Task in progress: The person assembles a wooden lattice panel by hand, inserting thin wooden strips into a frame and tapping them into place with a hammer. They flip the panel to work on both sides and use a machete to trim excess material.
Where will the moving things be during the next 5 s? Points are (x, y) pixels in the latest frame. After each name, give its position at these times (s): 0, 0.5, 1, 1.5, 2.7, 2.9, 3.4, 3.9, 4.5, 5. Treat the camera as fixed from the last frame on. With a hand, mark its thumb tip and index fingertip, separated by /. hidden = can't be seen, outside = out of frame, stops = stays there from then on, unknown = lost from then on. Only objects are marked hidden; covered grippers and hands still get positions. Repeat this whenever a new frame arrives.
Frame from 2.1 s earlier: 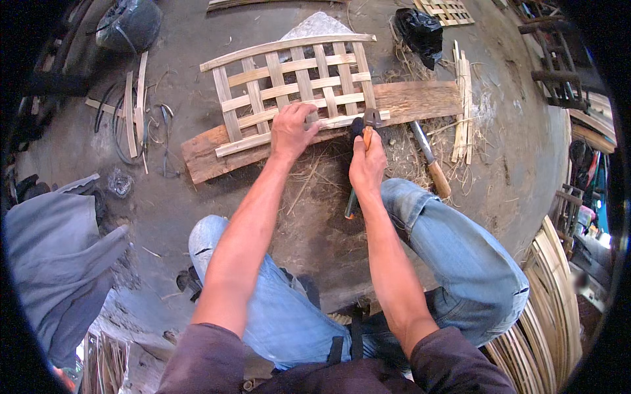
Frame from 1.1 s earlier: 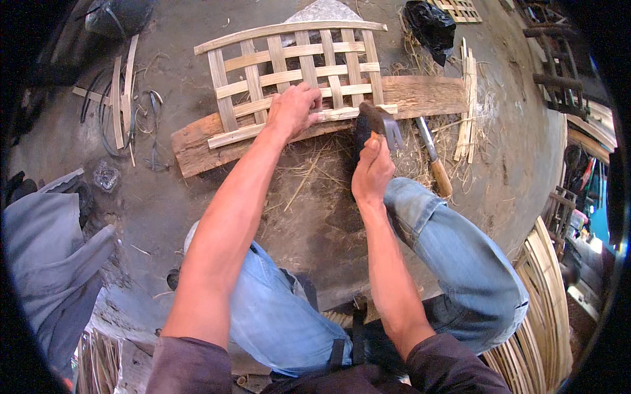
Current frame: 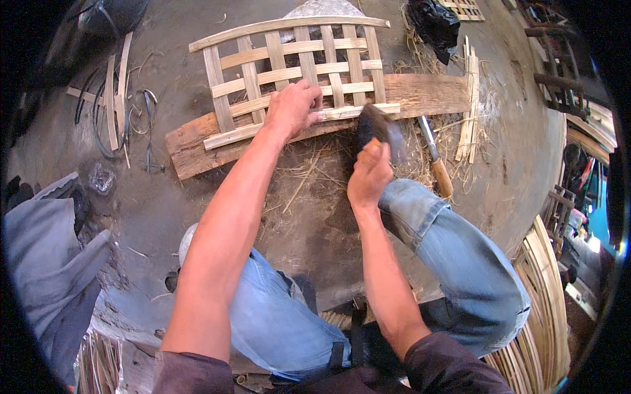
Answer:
claw hammer with orange and green handle: (375, 148) (373, 141) (363, 138) (470, 124) (424, 194) stops
left hand: (316, 116)/(313, 103) (318, 118)/(315, 104) (317, 114)/(315, 102) (310, 111)/(306, 97) (374, 122)/(373, 107) (374, 122)/(372, 108) (380, 122)/(378, 109) (381, 129)/(382, 116) (399, 188)/(403, 181) (372, 151)/(375, 146)
right hand: (370, 142)/(364, 146) (364, 135)/(363, 134) (355, 129)/(357, 135) (458, 113)/(461, 119) (418, 29)/(419, 19) (414, 28)/(417, 20) (419, 30)/(423, 26) (416, 25)/(421, 19) (428, 25)/(430, 23) (453, 191)/(457, 187)

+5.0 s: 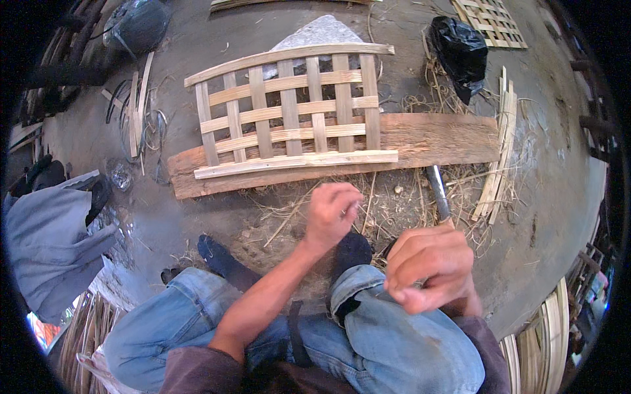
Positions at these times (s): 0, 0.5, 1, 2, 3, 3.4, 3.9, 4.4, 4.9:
small metal nail: hidden (380, 212) hidden hidden hidden hidden (392, 168) (377, 154) (376, 156)
left hand: (355, 204)/(358, 199) (380, 223)/(372, 212) (374, 210)/(366, 203) (383, 220)/(393, 200) (365, 167)/(364, 154) stops
right hand: (394, 289)/(397, 288) (384, 214)/(387, 204) (395, 219)/(394, 215) (419, 210)/(421, 197) (412, 261)/(428, 258) (388, 388)/outside (392, 178)/(397, 168) (382, 158)/(383, 151) (381, 161)/(383, 155)

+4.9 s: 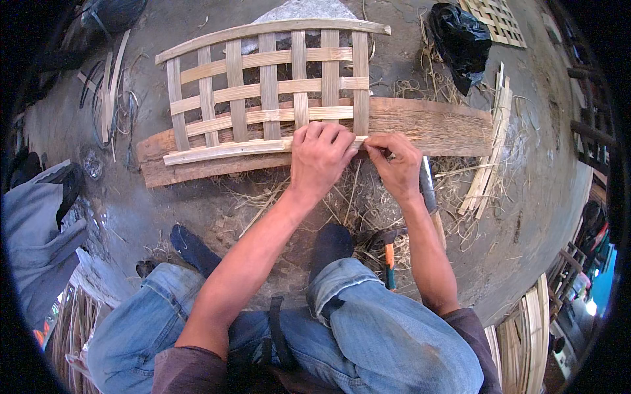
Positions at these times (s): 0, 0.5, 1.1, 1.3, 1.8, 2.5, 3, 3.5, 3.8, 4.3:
claw hammer with orange and green handle: (389, 256) (389, 256) (389, 256) (389, 256) (389, 256) (408, 267) (400, 190) (396, 182) (400, 185) (408, 205)
left hand: (351, 152)/(350, 139) (351, 153)/(350, 140) (353, 149)/(357, 130) (355, 148)/(361, 130) (354, 147)/(360, 129) (357, 147)/(361, 135) (355, 147)/(362, 134) (354, 149)/(357, 128) (354, 148)/(355, 128) (338, 149)/(338, 132)
right hand: (368, 148)/(371, 141) (370, 148)/(369, 142) (372, 151)/(368, 144) (374, 151)/(371, 144) (385, 164)/(387, 154) (397, 270)/(406, 261) (387, 196)/(391, 183) (389, 188)/(390, 173) (391, 190)/(392, 182) (400, 207)/(398, 196)

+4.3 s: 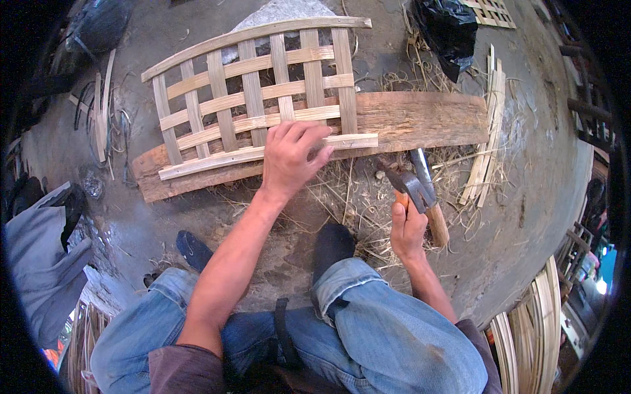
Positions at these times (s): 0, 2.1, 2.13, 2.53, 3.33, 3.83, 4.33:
claw hammer with orange and green handle: (403, 200) (396, 148) (397, 150) (393, 174) (404, 189) (387, 177) (407, 190)
right hand: (397, 202)/(395, 191) (373, 149)/(382, 136) (378, 152)/(386, 140) (384, 177)/(385, 165) (388, 187)/(387, 174) stops

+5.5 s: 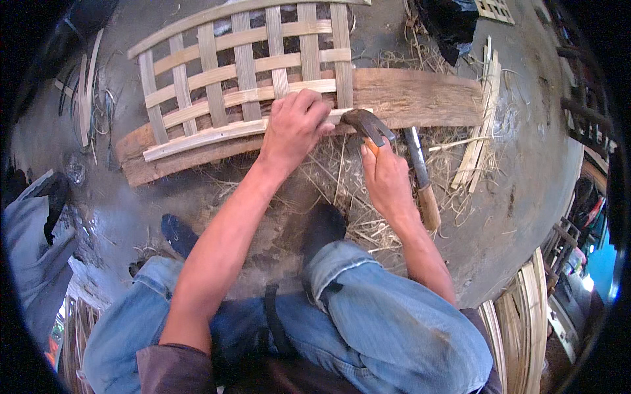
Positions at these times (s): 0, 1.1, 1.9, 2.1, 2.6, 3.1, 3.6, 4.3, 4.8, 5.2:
woven bamboo lattice panel: (247, 72) (247, 72) (244, 74) (239, 75) (237, 74) (230, 78) (237, 77) (229, 79) (212, 90) (213, 38)
claw hammer with orange and green handle: (373, 147) (391, 199) (391, 204) stops
left hand: (330, 128)/(327, 111) (209, 73)/(202, 54) (160, 93)/(161, 98) (164, 96)/(163, 98) (157, 102)/(154, 104) (152, 109)/(148, 109) (168, 100)/(165, 102) (151, 117)/(154, 123) (129, 127)/(147, 127) (103, 129)/(111, 115)
right hand: (364, 148)/(372, 147) (385, 204)/(393, 195) (348, 48)/(353, 51) (344, 54)/(346, 54) (352, 55)/(352, 50) (367, 66)/(366, 56) (360, 64)/(360, 58) (391, 79)/(391, 62) (432, 105)/(433, 82) (436, 50)/(423, 45)

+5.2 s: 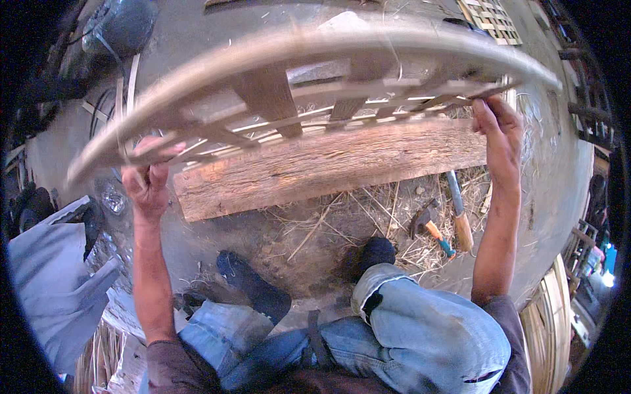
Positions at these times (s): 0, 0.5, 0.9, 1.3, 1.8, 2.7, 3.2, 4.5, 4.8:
woven bamboo lattice panel: (320, 97) (342, 180) (344, 188) (351, 185) (346, 188) (344, 189) (340, 189) stops
claw hammer with orange and green handle: (433, 230) (433, 230) (433, 230) (433, 230) (433, 230) (470, 236) (454, 144) (453, 143) (451, 136)
left hand: (170, 165)/(174, 151) (238, 216)/(248, 208) (295, 149)/(300, 142) (393, 119)/(390, 112) (384, 133)/(380, 121) (383, 135)/(374, 118) (384, 134)/(374, 115) (383, 134)/(372, 121) (380, 135)/(371, 121)
right hand: (478, 106)/(466, 99) (423, 189)/(425, 184) (410, 206)/(410, 201) (459, 214)/(462, 210) (416, 302)/(415, 295) (464, 233)/(461, 227) (454, 149)/(449, 144) (453, 151)/(448, 140) (453, 141)/(447, 131)

